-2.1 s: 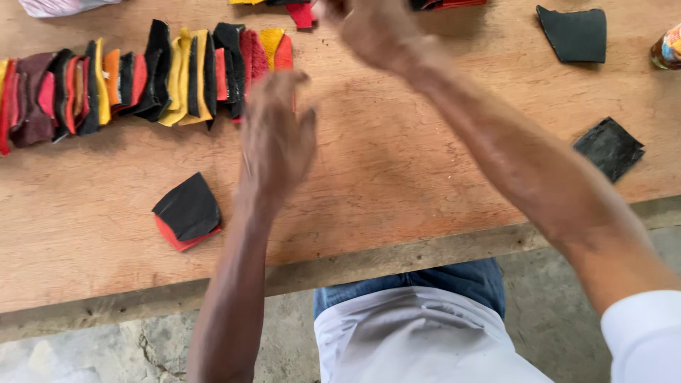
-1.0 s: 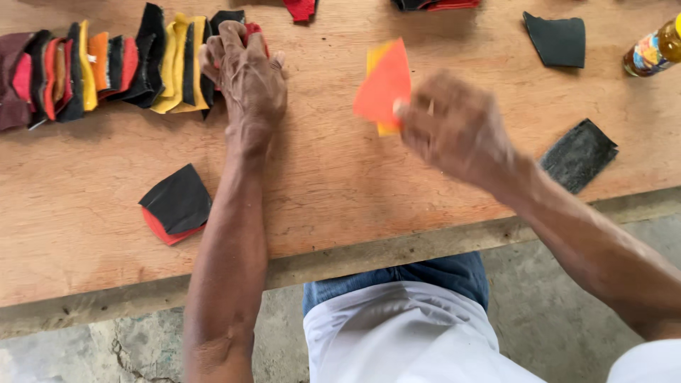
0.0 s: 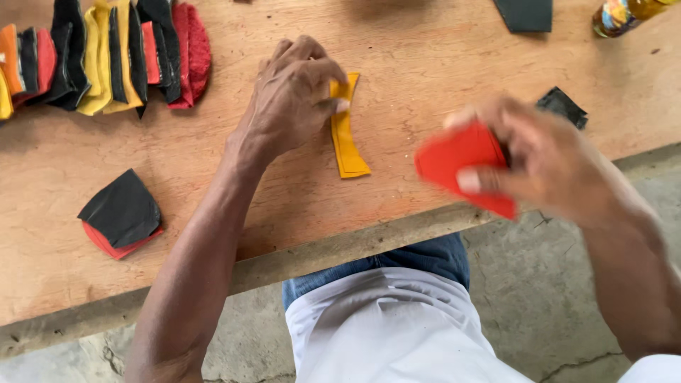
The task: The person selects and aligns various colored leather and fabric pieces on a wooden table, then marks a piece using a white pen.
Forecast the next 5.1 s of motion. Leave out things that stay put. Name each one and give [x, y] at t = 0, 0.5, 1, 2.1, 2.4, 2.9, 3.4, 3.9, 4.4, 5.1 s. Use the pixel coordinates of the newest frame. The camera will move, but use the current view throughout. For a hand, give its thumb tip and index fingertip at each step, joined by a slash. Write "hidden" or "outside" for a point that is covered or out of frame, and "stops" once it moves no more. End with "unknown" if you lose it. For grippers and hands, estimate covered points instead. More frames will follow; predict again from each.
curved yellow leather strip: [343, 130] [359, 148] [356, 162] [327, 169] stops
orange-red teardrop leather piece: [460, 165] [433, 123] [420, 120] [375, 137] stops
crimson oval leather piece: [195, 55] [195, 55] [195, 55] [195, 55] [172, 24] [175, 30] [176, 28] [209, 40] [216, 48] [175, 35]
left hand: [341, 106]/[339, 87] [350, 109]/[351, 96] [330, 113]/[342, 103] [189, 53]/[142, 24] [172, 48]/[141, 28] [173, 50]/[163, 60] [176, 52]/[161, 49] [171, 47]/[150, 31] [178, 51]/[135, 28] [183, 79]/[143, 16]
right hand: [463, 180]/[450, 141] [422, 109]/[412, 82] [416, 94]/[398, 79] [264, 54]/[277, 60] [182, 44]/[209, 46] [189, 34]/[187, 11] [192, 44]/[185, 22] [225, 34]/[222, 20] [229, 35]/[226, 23] [185, 49]/[161, 3]

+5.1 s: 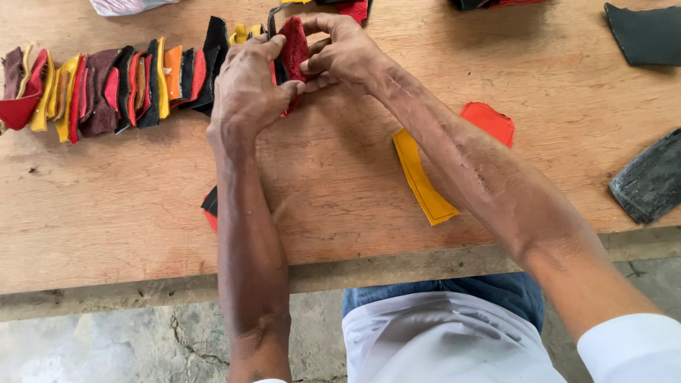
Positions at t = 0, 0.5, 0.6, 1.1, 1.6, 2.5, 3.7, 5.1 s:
orange-red teardrop leather piece: [490, 126] [490, 126] [490, 126] [490, 126] [490, 148] [547, 97] [569, 91] [511, 106]
crimson oval leather piece: [294, 53] [305, 49] [329, 52] [411, 50] [427, 68] stops
dark green-black angular leather piece: [646, 35] [646, 35] [646, 35] [646, 35] [646, 35] [646, 35] [657, 31] [603, 74]
left hand: [300, 88]/[280, 38] [295, 70]/[289, 36] [292, 71]/[295, 36] [307, 68]/[291, 46] [409, 162]/[391, 132] [396, 140]/[392, 124] [435, 133]/[436, 101] [467, 99]/[471, 115]
right hand: [304, 64]/[292, 28] [326, 56]/[298, 21] [348, 41]/[316, 13] [453, 64]/[432, 48] [496, 156]/[505, 99] [536, 84]/[529, 46] [674, 30]/outside [664, 47]/[655, 47]

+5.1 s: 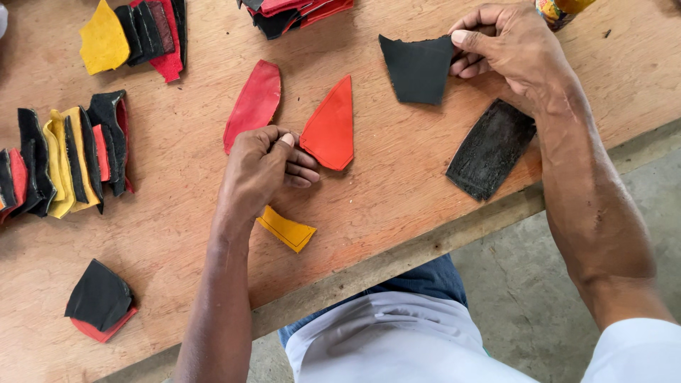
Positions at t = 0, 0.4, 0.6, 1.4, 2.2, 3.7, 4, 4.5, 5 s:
curved yellow leather strip: [272, 221] [272, 221] [272, 221] [272, 221] [272, 221] [249, 214] [255, 214] stops
orange-red teardrop leather piece: [331, 128] [332, 128] [334, 128] [390, 108] [374, 94] [352, 115] stops
crimson oval leather piece: [254, 102] [254, 102] [254, 102] [254, 102] [254, 102] [292, 183] [289, 188] stops
dark green-black angular leather piece: [417, 69] [417, 70] [422, 64] [445, 38] stops
left hand: [289, 131]/[304, 142] [298, 135]/[304, 142] [311, 142]/[307, 142] [285, 100]/[291, 89] [220, 180]/[213, 164] [227, 176]/[236, 161] [228, 173]/[238, 159] [233, 173]/[241, 161] [235, 173]/[242, 162]
right hand: [458, 34]/[454, 34] [458, 35]/[454, 33] [467, 25]/[463, 26] [427, 80]/[442, 38] [384, 110]/[381, 86] [259, 166]/[260, 157] [259, 170]/[259, 163] stops

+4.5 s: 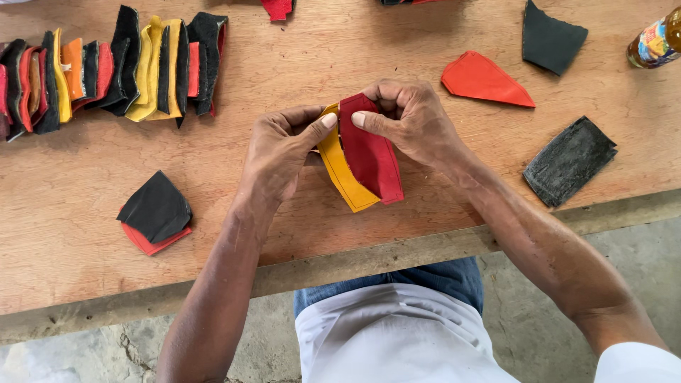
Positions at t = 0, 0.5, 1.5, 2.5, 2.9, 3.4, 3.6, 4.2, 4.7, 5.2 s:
curved yellow leather strip: [338, 167] [338, 168] [333, 176] [327, 176] [327, 172] [327, 172] [327, 172] [337, 177] [341, 172] [342, 172]
crimson oval leather piece: [370, 150] [371, 151] [367, 164] [363, 163] [362, 163] [362, 161] [361, 162] [372, 163] [375, 156] [380, 155]
right hand: [355, 120]/[360, 117] [356, 122]/[358, 117] [349, 125]/[352, 113] [351, 123]/[351, 110] [352, 119]/[353, 109] [351, 120]/[353, 111] [350, 122]/[352, 111] [352, 127]/[352, 116] [350, 133]/[352, 114] [354, 135]/[356, 118]

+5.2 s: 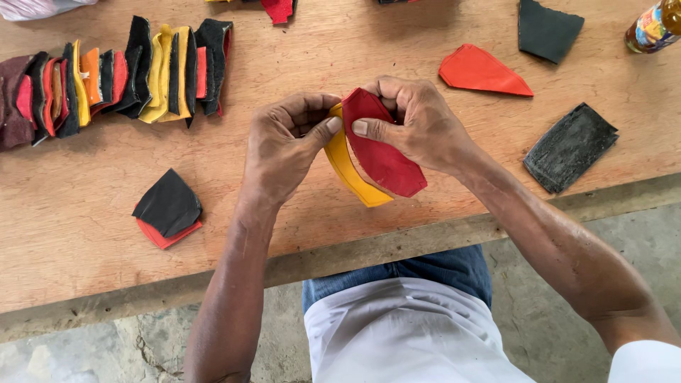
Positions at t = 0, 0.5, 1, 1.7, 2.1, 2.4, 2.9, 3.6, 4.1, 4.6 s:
curved yellow leather strip: [344, 166] [398, 145] [360, 102] [366, 103] [363, 98] [362, 97] [369, 106] [369, 100] [368, 105] [377, 113]
crimson oval leather piece: [381, 149] [364, 108] [320, 109] [324, 106] [318, 106] [316, 104] [313, 101] [316, 96] [324, 106] [335, 108]
left hand: [340, 121]/[340, 103] [339, 167]/[325, 132] [355, 151]/[344, 122] [358, 149]/[339, 115] [350, 144]/[337, 117] [349, 145]/[344, 123] [351, 144]/[337, 115] [359, 141]/[342, 113] [360, 141]/[342, 109] [368, 145]/[351, 109]
right hand: [355, 130]/[357, 114] [383, 99]/[395, 38] [367, 142]/[365, 106] [371, 138]/[373, 112] [365, 148]/[363, 119] [370, 145]/[360, 117] [372, 138]/[368, 104] [370, 134]/[370, 104] [371, 130]/[366, 101] [373, 131]/[364, 107]

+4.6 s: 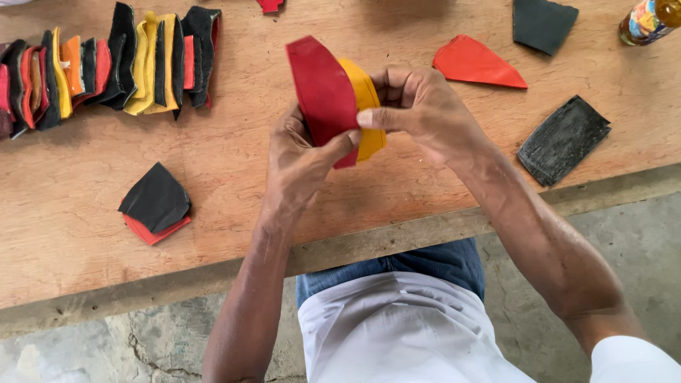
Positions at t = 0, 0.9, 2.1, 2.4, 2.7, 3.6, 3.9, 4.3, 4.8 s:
curved yellow leather strip: [366, 100] [369, 119] [364, 130] [366, 132] [368, 133] [370, 138] [371, 138] [371, 141] [367, 129]
crimson oval leather piece: [323, 96] [336, 131] [329, 135] [330, 137] [330, 138] [334, 143] [334, 144] [336, 149] [332, 137]
left hand: [357, 133]/[340, 97] [338, 90]/[340, 73] [335, 96]/[339, 90] [340, 101]/[343, 96] [340, 101]/[346, 96] [345, 105]/[350, 100] [346, 107]/[351, 102] [349, 109]/[354, 109] [338, 98]/[346, 95]
right hand: [362, 118]/[353, 95] [373, 68]/[367, 61] [359, 85]/[358, 73] [359, 88]/[360, 78] [362, 90]/[361, 79] [363, 88]/[361, 84] [362, 90]/[360, 83] [358, 96]/[358, 89] [380, 35]/[356, 70]

